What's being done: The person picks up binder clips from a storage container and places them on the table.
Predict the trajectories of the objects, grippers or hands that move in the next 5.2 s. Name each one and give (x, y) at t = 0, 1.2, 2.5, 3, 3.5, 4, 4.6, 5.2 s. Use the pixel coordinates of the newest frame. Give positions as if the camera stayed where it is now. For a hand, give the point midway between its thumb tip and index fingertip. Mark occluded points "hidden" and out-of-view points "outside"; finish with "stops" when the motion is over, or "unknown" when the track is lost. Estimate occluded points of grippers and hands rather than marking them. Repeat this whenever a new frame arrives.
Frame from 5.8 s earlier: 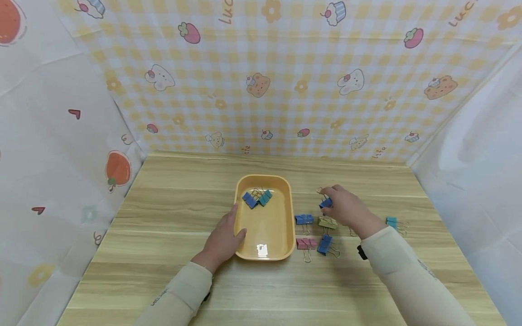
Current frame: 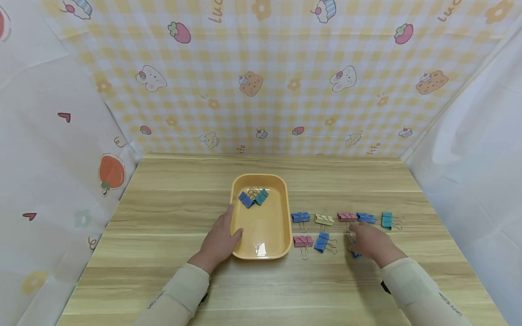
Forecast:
right hand: (349, 241) (312, 212) (265, 193) (256, 192) (251, 194) stops

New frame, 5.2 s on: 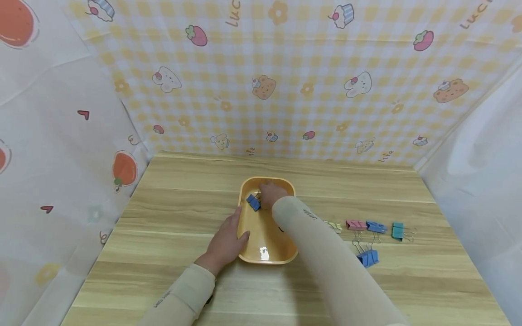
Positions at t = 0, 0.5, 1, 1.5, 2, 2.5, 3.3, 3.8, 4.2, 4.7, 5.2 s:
teal binder clip: hidden hidden hidden hidden hidden hidden (275, 191) (279, 188) (283, 189) (291, 193) (303, 198)
right hand: (259, 197) (260, 198) (260, 198) (262, 198) (265, 193) (265, 192) (271, 186) (272, 184) (277, 184) (285, 189) (295, 197)

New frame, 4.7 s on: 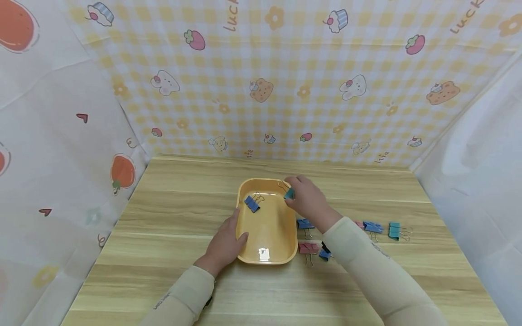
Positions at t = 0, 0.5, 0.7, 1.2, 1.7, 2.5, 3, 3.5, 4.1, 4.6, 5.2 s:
teal binder clip: (289, 194) (300, 198) (305, 201) (318, 204) (331, 211) (351, 216) (369, 219) (378, 226) (381, 236) (383, 242) (386, 246)
right hand: (283, 190) (293, 197) (297, 198) (311, 202) (325, 208) (345, 213) (362, 216) (373, 225) (378, 236) (380, 239) (381, 244)

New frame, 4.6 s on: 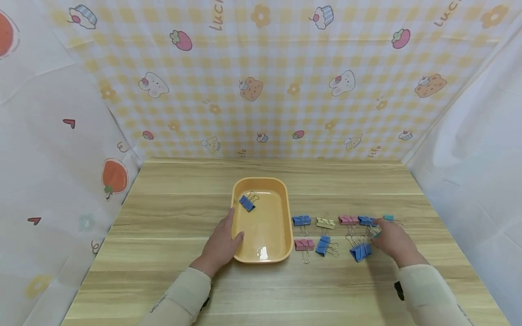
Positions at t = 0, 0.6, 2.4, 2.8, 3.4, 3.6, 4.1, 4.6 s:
teal binder clip: (377, 235) (380, 240) (378, 245) (379, 250) stops
right hand: (374, 233) (375, 238) (376, 245) (372, 241) (361, 229) (359, 226) (343, 211) (324, 199)

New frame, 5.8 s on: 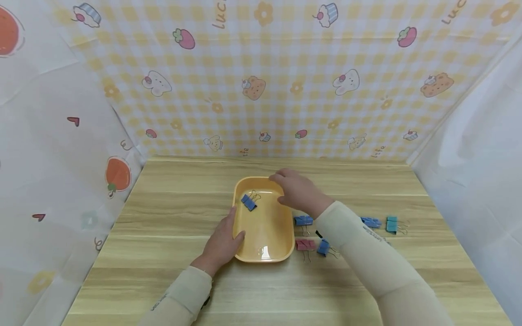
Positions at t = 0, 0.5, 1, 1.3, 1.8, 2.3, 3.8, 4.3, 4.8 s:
right hand: (271, 191) (253, 196) (243, 198) (241, 198) (242, 200) (242, 201) (244, 205) (246, 206) (248, 203)

